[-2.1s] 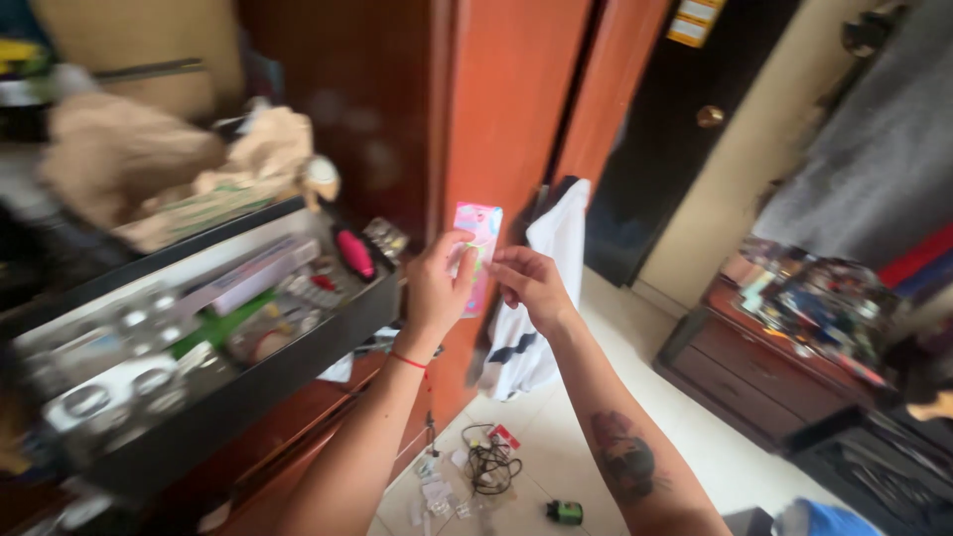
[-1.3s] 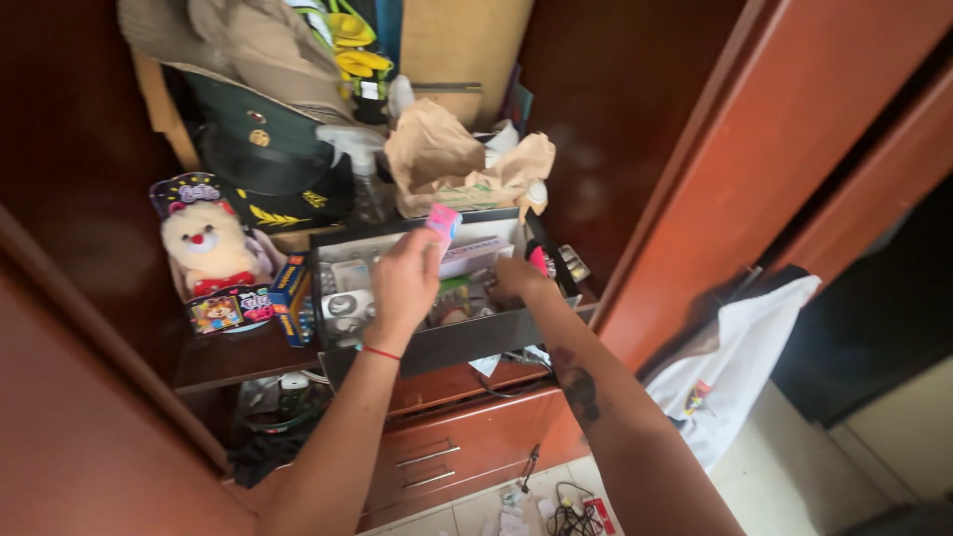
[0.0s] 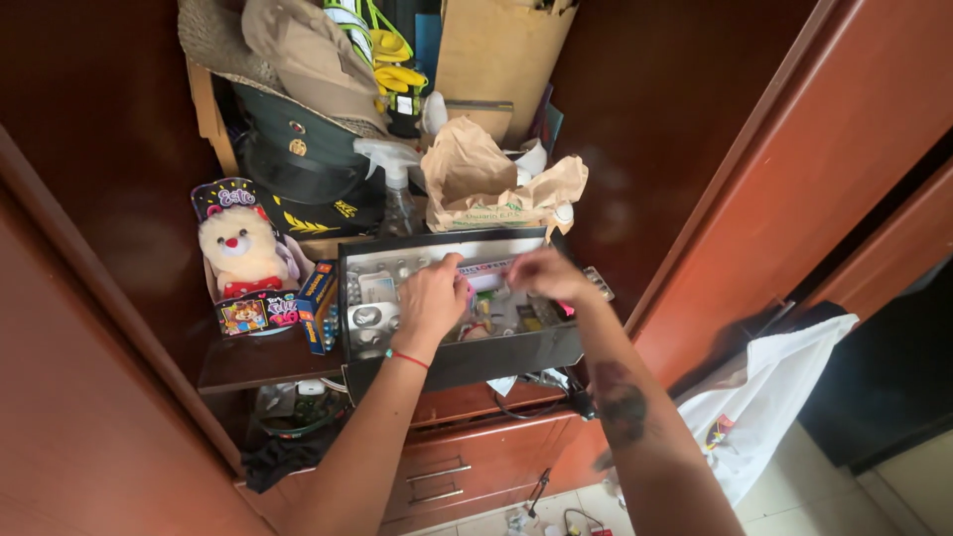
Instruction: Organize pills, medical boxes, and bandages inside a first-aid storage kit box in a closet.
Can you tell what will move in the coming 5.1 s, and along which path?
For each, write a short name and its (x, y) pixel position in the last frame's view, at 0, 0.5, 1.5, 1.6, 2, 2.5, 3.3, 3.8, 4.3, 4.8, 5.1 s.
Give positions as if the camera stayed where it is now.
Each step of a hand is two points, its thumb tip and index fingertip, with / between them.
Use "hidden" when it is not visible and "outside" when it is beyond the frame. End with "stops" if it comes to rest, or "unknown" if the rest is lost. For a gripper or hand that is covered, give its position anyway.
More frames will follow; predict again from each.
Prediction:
pink and green packet: (465, 298) (464, 303) (464, 310) (465, 310) (459, 328) hidden hidden hidden hidden (458, 332) (465, 332)
long Diclofenaco box: (485, 271) (508, 269) (495, 257) (494, 258) (484, 283) stops
narrow silver blister strip: hidden hidden hidden hidden (528, 278) (528, 257) (535, 243) (533, 246) (543, 280) (532, 318) (536, 319)
left hand: (464, 278)/(459, 259) (490, 304)/(484, 269) (468, 285)/(465, 275) (466, 285)/(465, 275) (487, 246)/(481, 242) (512, 264)/(508, 241) (504, 246)/(504, 228) (501, 243)/(498, 227) (475, 286)/(471, 272) (453, 390)/(450, 380) (451, 388)/(453, 384)
right hand: (515, 289)/(510, 283) (530, 258)/(533, 243) (534, 306)/(533, 292) (531, 304)/(532, 289) (536, 273)/(533, 256) (548, 286)/(547, 281) (564, 248)/(567, 249) (559, 257)/(563, 258) (556, 283)/(560, 279) (556, 307)/(547, 301) (551, 296)/(541, 291)

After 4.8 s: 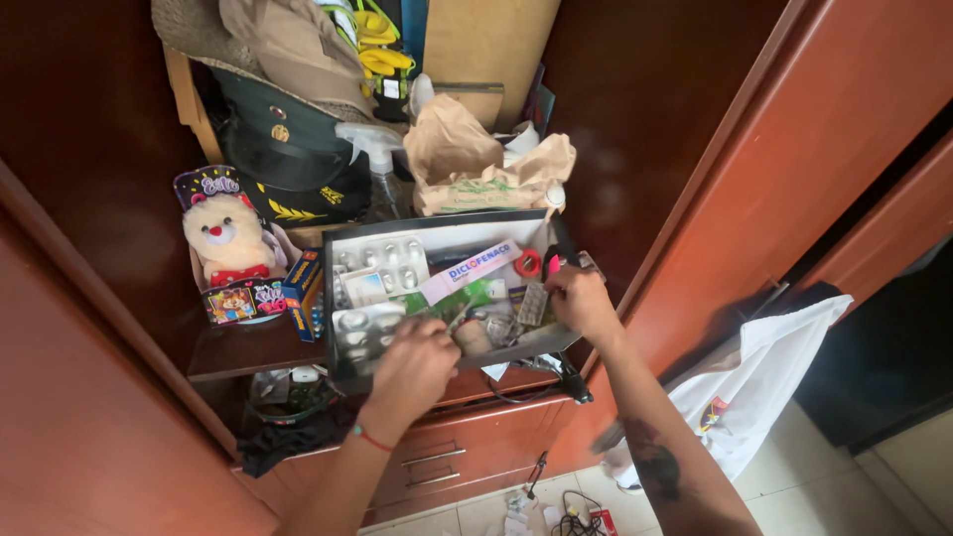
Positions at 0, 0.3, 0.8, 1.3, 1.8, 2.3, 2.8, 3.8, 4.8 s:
pink and green packet: (457, 317) (464, 316) (454, 308) (454, 296) (451, 298) (429, 284) (429, 284) (470, 308) (474, 329)
long Diclofenaco box: (469, 271) (469, 271) (469, 271) (454, 271) (455, 254) (466, 272) (466, 272) (466, 272) (452, 241)
left hand: (451, 375)/(448, 365) (450, 374)/(452, 370) (452, 367)/(445, 357) (457, 373)/(450, 346) (457, 371)/(447, 340) (456, 371)/(449, 334) (456, 372)/(443, 335) (455, 370)/(444, 345) (458, 373)/(445, 353)
right hand: (558, 292)/(549, 286) (552, 281)/(543, 276) (516, 304)/(505, 272) (514, 274)/(504, 261) (506, 269)/(499, 247) (522, 313)/(508, 304) (464, 334)/(474, 316) (472, 283)/(474, 269) (496, 251)/(471, 213)

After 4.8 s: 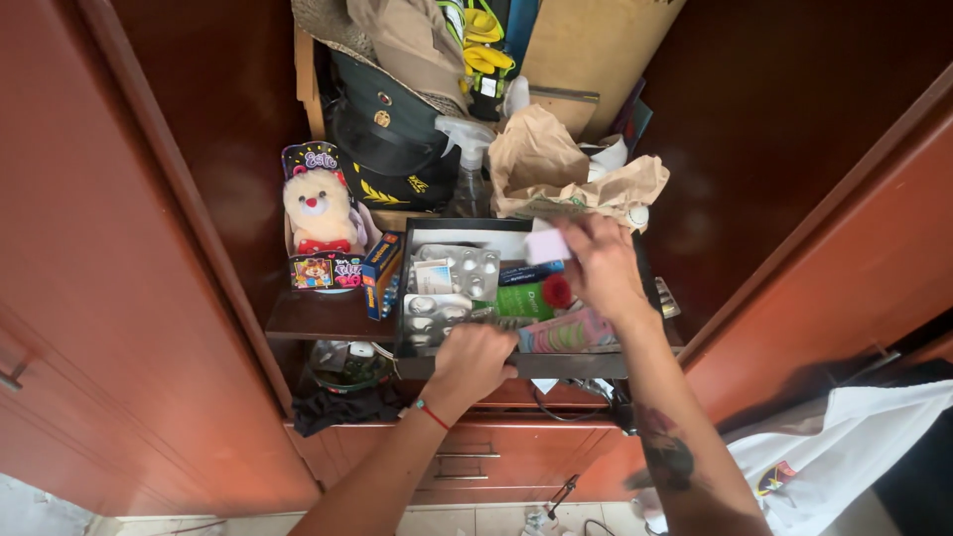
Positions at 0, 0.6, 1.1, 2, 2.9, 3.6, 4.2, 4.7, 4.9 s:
long Diclofenaco box: (548, 244) (554, 282) stops
large silver blister pack: (436, 316) (433, 314) (538, 267) (605, 299) stops
brown bottle with white cap: hidden hidden hidden hidden (468, 271) (595, 255) (683, 295) (697, 338) (683, 321)
green tube: (524, 301) hidden hidden hidden (474, 314) (483, 317) stops
right hand: (572, 261)/(554, 220) (457, 315)/(452, 279) (574, 238)/(570, 239) (454, 299)/(470, 273) (479, 297)/(464, 262) (629, 244)/(575, 212) (722, 290)/(667, 256) (679, 328)/(700, 320) (665, 314)/(694, 312)

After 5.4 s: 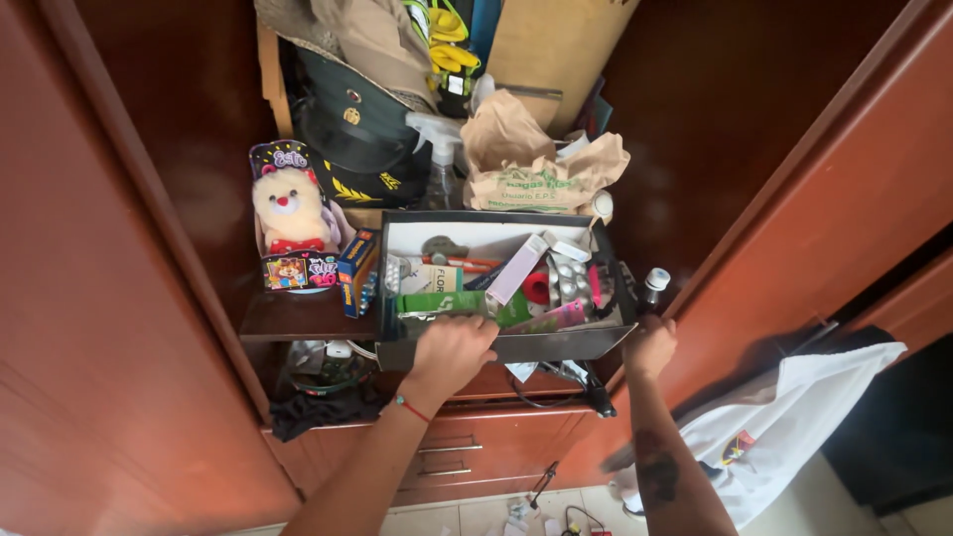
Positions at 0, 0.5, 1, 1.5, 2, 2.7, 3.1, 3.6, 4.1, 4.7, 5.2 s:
black storage box: (503, 290) (497, 286) (499, 284) (499, 286) (496, 286) (507, 286) (530, 288) stops
long Diclofenaco box: (518, 268) (518, 268) (475, 253) (519, 272) stops
white paper packet with blue lettering: hidden hidden hidden hidden hidden (473, 226) (517, 243) (506, 245) (503, 234) (604, 248) (695, 379)
left hand: (493, 359)/(485, 343) (489, 361)/(481, 343) (488, 366)/(480, 350) (489, 368)/(482, 350) (487, 367)/(480, 351) (525, 334)/(506, 314) (509, 251)/(511, 254) (490, 235)/(493, 236) (502, 244)/(503, 241) (567, 293)/(569, 281) (706, 360)/(710, 337)
right hand: (645, 325)/(642, 319) (630, 262)/(636, 256) (483, 274)/(483, 242) (404, 293)/(417, 269) (425, 293)/(432, 265) (485, 224)/(482, 213) (532, 244)/(533, 241) (519, 261)/(530, 247) (511, 263)/(504, 244) (593, 269)/(583, 254) (703, 360)/(689, 362)

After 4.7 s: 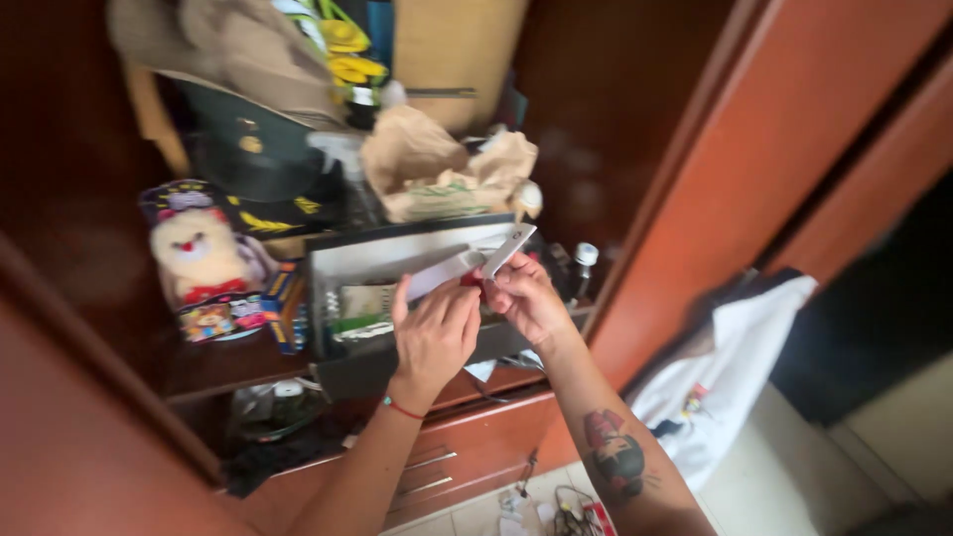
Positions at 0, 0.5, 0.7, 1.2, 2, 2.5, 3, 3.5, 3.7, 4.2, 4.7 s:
black storage box: (432, 305) (432, 305) (432, 305) (432, 305) (434, 322) (431, 321) (442, 322) (440, 330) (445, 328) (446, 316) (447, 318)
white paper packet with blue lettering: (508, 252) (615, 363) hidden hidden hidden hidden hidden hidden hidden hidden hidden
small white paper slip: hidden hidden hidden hidden hidden (334, 271) (426, 230) hidden hidden hidden hidden
left hand: (477, 303)/(477, 291) (618, 345)/(619, 321) (666, 369)/(668, 361) (625, 341)/(628, 334) (299, 348)/(301, 327) (295, 347)/(299, 323) (386, 288)/(353, 262) (315, 323)/(306, 301) (306, 352)/(284, 312) (298, 350)/(284, 309) (296, 351)/(289, 313)
right hand: (502, 274)/(491, 260) (623, 341)/(611, 345) (668, 380)/(675, 371) (622, 343)/(624, 337) (353, 284)/(336, 280) (356, 272)/(348, 266) (460, 238)/(459, 238) (441, 213)/(433, 208) (370, 318)/(346, 314) (377, 320)/(371, 310) (372, 325)/(356, 326)

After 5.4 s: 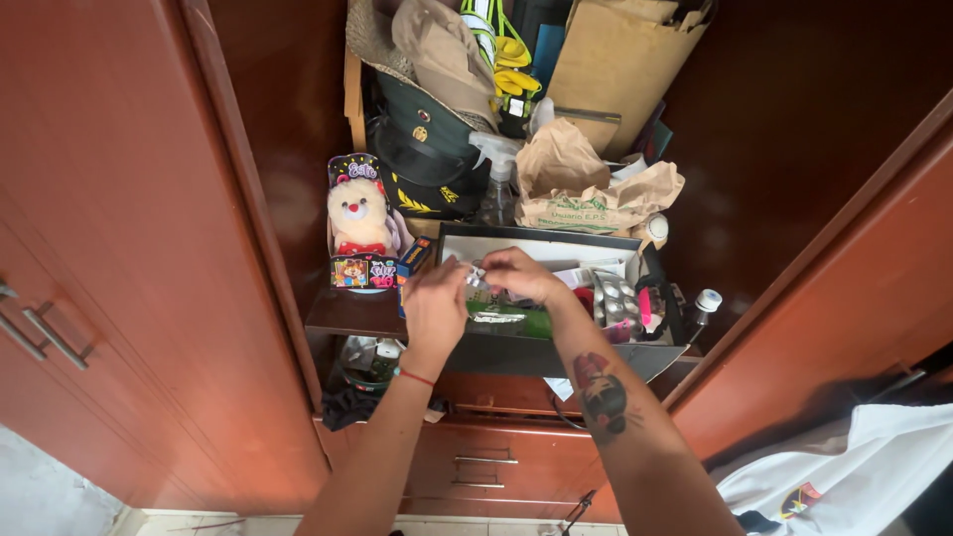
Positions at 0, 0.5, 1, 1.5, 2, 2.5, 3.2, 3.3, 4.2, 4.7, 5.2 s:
black storage box: (554, 302) (544, 301) (550, 305) (552, 304) (550, 303) (553, 304) (556, 307) (557, 307) (546, 312) (544, 319) (559, 328)
small silver blister piece: (472, 275) (428, 263) (436, 259) (438, 261) (448, 256) (447, 255) (453, 258) (451, 258) (468, 273) hidden hidden
white Floratil box: (476, 293) (476, 293) (476, 293) (476, 293) (476, 293) (476, 293) (472, 277) (469, 259) (524, 295) (605, 307) (719, 338)
left hand: (460, 277)/(461, 251) (435, 266)/(424, 263) (439, 265)/(428, 257) (441, 269)/(434, 262) (442, 271)/(441, 264) (443, 271)/(441, 263) (445, 276)/(445, 267) (445, 275)/(443, 267) (456, 284)/(451, 283) (461, 280)/(449, 252) (577, 306)/(594, 288)
right hand: (484, 277)/(479, 274) (521, 275)/(521, 267) (454, 274)/(451, 275) (527, 250)/(526, 239) (522, 256)/(512, 243) (501, 306)/(499, 281) (487, 256)/(477, 249) (492, 252)/(480, 238) (536, 264)/(531, 238) (594, 243)/(586, 226) (677, 284)/(668, 257)

